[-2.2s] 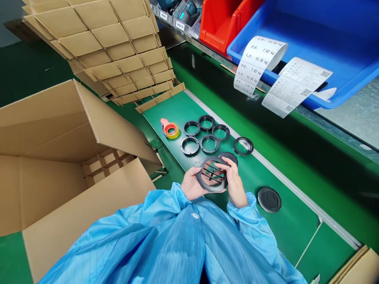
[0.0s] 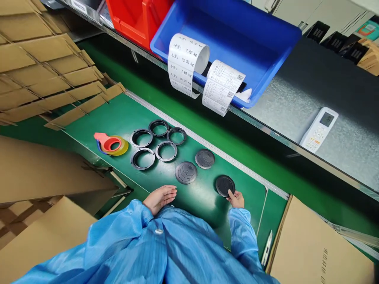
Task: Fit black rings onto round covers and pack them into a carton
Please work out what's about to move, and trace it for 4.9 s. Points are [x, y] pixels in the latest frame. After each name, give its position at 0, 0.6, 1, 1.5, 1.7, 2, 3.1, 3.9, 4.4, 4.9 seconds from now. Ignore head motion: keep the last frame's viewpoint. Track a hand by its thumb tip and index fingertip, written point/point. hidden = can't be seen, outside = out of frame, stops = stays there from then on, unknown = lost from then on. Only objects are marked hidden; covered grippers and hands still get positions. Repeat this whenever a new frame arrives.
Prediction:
round black louvered cover: [225, 186] [168, 201] [161, 206] [158, 200] [154, 202] [154, 176] [160, 168] outside outside [40, 191]
round black louvered cover: [186, 172] [186, 172] [186, 172] [186, 172] [186, 172] [186, 172] [182, 179] [72, 202] outside [59, 178]
left hand: [174, 190]/[176, 188] [157, 182]/[177, 183] [152, 183]/[172, 185] [147, 182]/[167, 186] [151, 185]/[165, 187] [142, 176]/[158, 176] [170, 167]/[172, 159] [30, 267]/outside outside [55, 196]/[36, 186]
right hand: [228, 188]/[232, 191] [181, 194]/[176, 185] [177, 191]/[168, 191] [171, 193]/[164, 186] [157, 216]/[155, 191] [154, 186]/[157, 160] [179, 186]/[182, 165] unknown

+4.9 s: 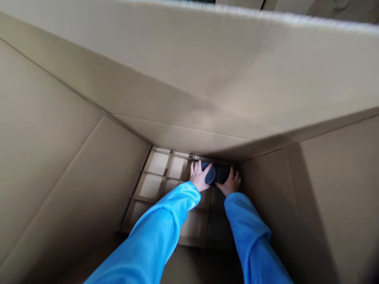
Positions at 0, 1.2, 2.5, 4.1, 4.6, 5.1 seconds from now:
left hand: [209, 187]/[211, 165] [189, 174]/[191, 164] [192, 181]/[195, 170] unknown
right hand: [217, 183]/[232, 169] [196, 179]/[196, 169] [204, 210]/[198, 201] unknown

